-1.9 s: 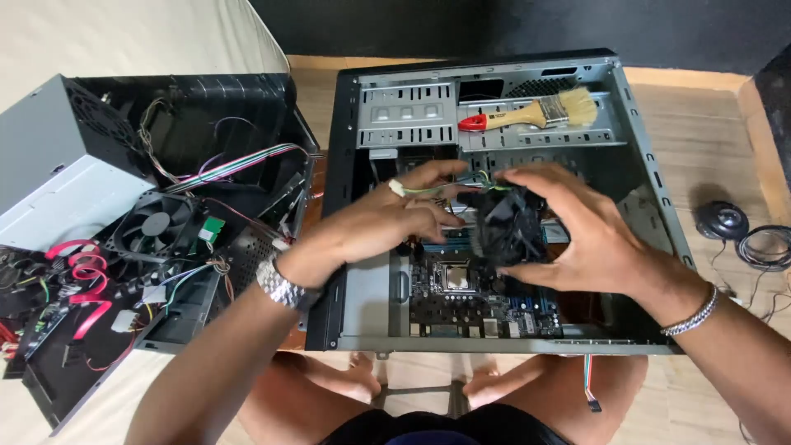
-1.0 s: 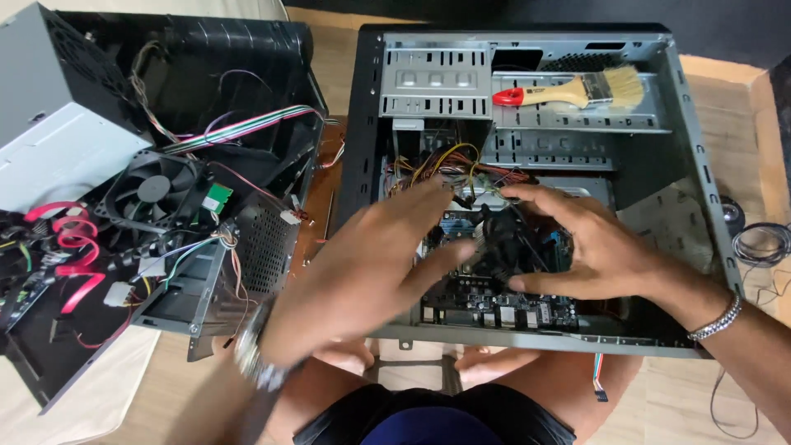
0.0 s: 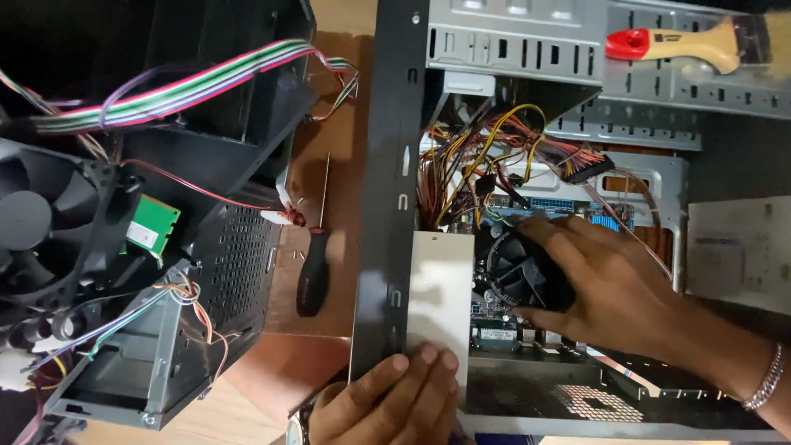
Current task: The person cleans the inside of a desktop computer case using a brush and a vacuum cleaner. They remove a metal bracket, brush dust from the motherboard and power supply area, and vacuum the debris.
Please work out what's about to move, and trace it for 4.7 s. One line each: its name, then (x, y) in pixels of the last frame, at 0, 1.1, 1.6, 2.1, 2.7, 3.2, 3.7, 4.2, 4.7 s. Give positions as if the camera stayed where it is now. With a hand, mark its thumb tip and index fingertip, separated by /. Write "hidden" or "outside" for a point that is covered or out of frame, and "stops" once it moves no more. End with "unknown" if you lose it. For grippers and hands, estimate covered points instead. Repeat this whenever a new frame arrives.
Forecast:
black round CPU cooler fan: (529, 268) hidden (542, 270) (542, 272) (532, 266) (526, 267) (531, 261) (543, 258) (531, 283)
left hand: (440, 403)/(452, 379) (526, 300)/(528, 294) (582, 264)/(553, 257) (511, 265)/(531, 252) (482, 281)/(524, 248) (489, 225)/(474, 246) (472, 240)/(469, 256) (493, 256)/(495, 258) outside
right hand: (518, 314)/(524, 224) (560, 237)/(558, 237) (563, 253)/(542, 222) (547, 310)/(557, 266) (549, 301)/(559, 284) (553, 301)/(576, 267) (554, 282)/(578, 262) (572, 268)/(590, 246) (539, 234)/(527, 212)

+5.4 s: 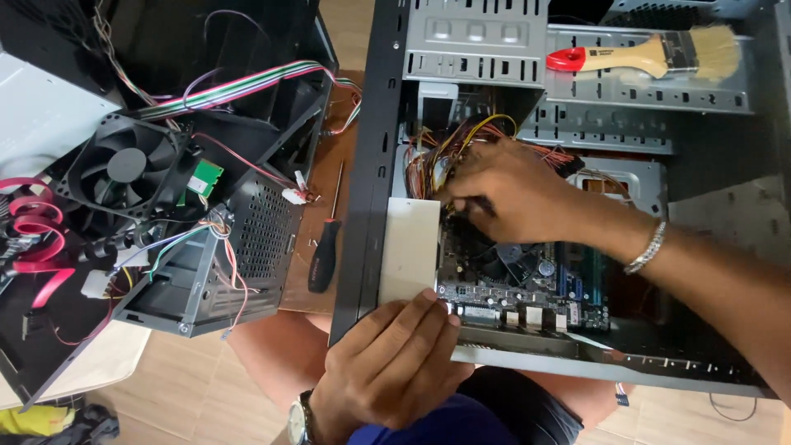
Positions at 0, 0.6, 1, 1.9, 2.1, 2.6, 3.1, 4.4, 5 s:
left hand: (476, 371)/(455, 322) (467, 375)/(449, 327) (464, 376)/(448, 327) (470, 369)/(452, 322) (469, 369)/(452, 322) (463, 369)/(454, 321) stops
right hand: (475, 209)/(442, 205) (476, 209)/(455, 203) (479, 216)/(466, 220) (479, 248)/(462, 240) (466, 224)/(490, 248) (454, 237)/(455, 245) (446, 240)/(446, 234) (440, 238)/(456, 235) (443, 232)/(458, 237)

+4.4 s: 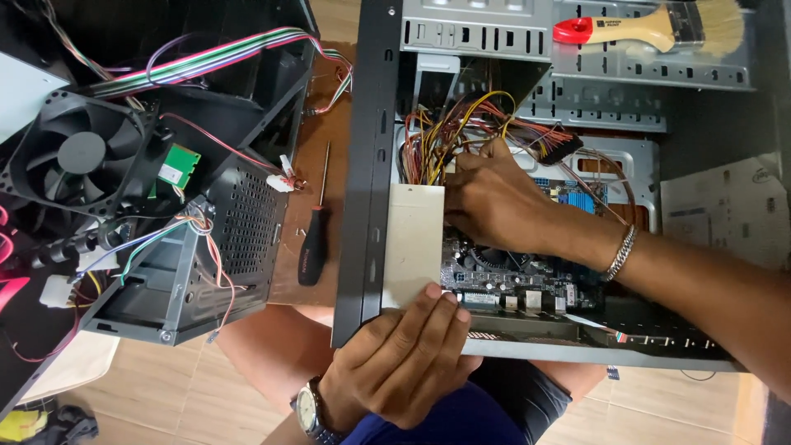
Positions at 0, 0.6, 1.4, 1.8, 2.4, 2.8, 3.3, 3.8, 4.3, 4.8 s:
right hand: (439, 225)/(455, 221) (442, 218)/(458, 223) (445, 217)/(463, 219) (440, 218)/(454, 218) (441, 223)/(459, 222) (450, 223)/(462, 227) (448, 218)/(469, 226) (444, 224)/(467, 227) (464, 227)/(481, 237) (458, 224)/(456, 207)

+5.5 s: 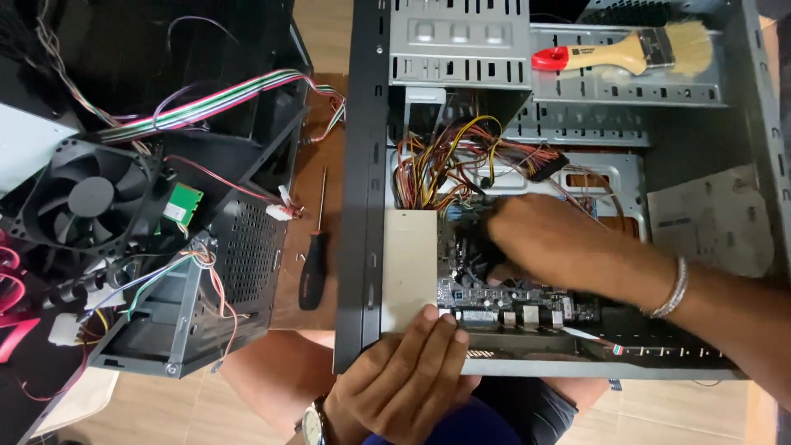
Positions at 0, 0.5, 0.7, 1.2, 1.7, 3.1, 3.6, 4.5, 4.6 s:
black round CPU cooler fan: (487, 252) (487, 252) (487, 252) (487, 252) hidden (509, 255) (507, 254) (494, 249) (494, 249)
multicolored power cable bundle with black connector: (475, 157) (475, 157) (475, 157) (475, 157) (475, 157) (475, 157) (475, 157) (507, 147) (510, 152)
yellow and black power cable: (483, 119) (483, 119) (483, 119) (483, 119) (483, 119) (483, 119) (483, 119) (494, 132) (500, 132)
left hand: (479, 386)/(464, 332) (476, 385)/(465, 334) (474, 380)/(464, 336) (475, 391)/(463, 343) (467, 384)/(462, 333) (470, 231)/(467, 237) (474, 233)/(469, 236) (482, 141)/(474, 146) (478, 131)/(469, 140)
right hand: (495, 286)/(524, 262) (459, 227)/(467, 215) (459, 227)/(471, 216) (467, 289)/(486, 258) (467, 262)/(459, 268) (527, 275)/(532, 256) (526, 268)/(531, 257) (560, 179)/(560, 177) (566, 188)/(560, 180)

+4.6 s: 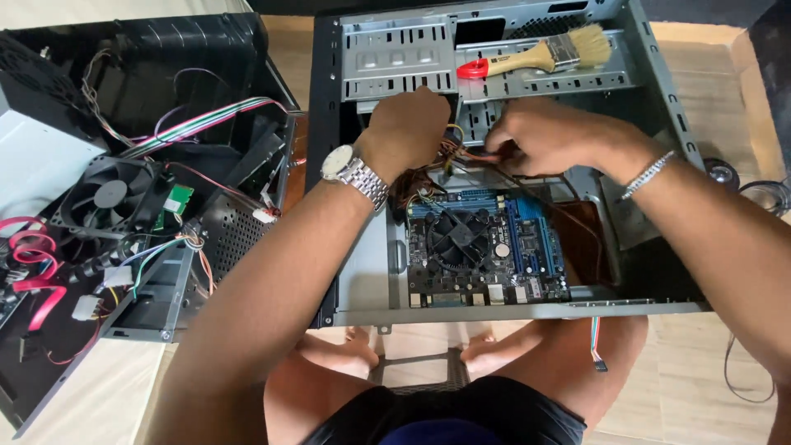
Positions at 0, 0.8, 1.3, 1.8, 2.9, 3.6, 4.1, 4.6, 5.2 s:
multicolored power cable bundle with black connector: (461, 153) (460, 141) (445, 125) (442, 131) (455, 113) (457, 111) (463, 111) (463, 112) (452, 112)
yellow and black power cable: (451, 138) (439, 150) (471, 119) (478, 118) (456, 139) (460, 201) (453, 197) (462, 204) (480, 219)
left hand: (431, 138)/(423, 146) (455, 141)/(433, 145) (466, 125)/(422, 135) (472, 126)/(463, 126) (405, 136)/(420, 134) (463, 135)/(417, 118) (456, 131)/(438, 103) (455, 130)/(436, 106) (412, 124)/(408, 120)
right hand: (501, 171)/(498, 167) (463, 159)/(488, 134) (483, 133)/(496, 156) (484, 141)/(487, 153) (462, 207)/(461, 190) (448, 283)/(440, 279) (407, 266)/(410, 269) (412, 269)/(421, 265) (422, 223)/(437, 217)

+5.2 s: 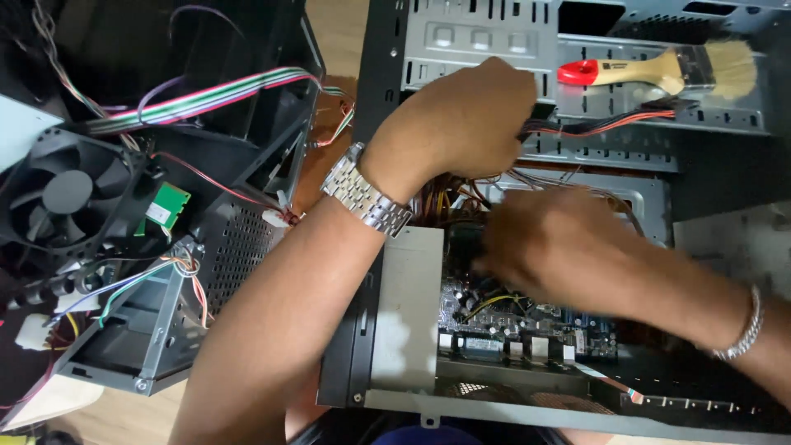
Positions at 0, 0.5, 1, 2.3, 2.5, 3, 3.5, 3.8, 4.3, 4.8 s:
wooden paintbrush with red tip: (659, 70) (659, 70) (659, 70) (659, 70) (659, 70) (660, 80) (781, 230) (632, 403) outside outside
multicolored power cable bundle with black connector: (538, 127) (527, 146) (555, 177) (637, 182) (562, 150) (587, 139) (547, 152) (564, 162) (583, 160) (604, 172)
left hand: (485, 137)/(487, 136) (481, 153)/(476, 147) (516, 220)/(496, 211) (697, 183)/(715, 148) (710, 108)/(674, 65) (665, 128)/(714, 85) (673, 141)/(572, 155) (683, 132)/(581, 150) (742, 130)/(629, 149) (736, 157)/(624, 172)
right hand: (478, 266)/(497, 261) (532, 198)/(540, 202) (583, 187)/(547, 125) (747, 196)/(728, 175) (748, 65)/outside (671, 121)/(653, 98) outside/(771, 304) (632, 399)/(606, 414) outside/(566, 438) outside

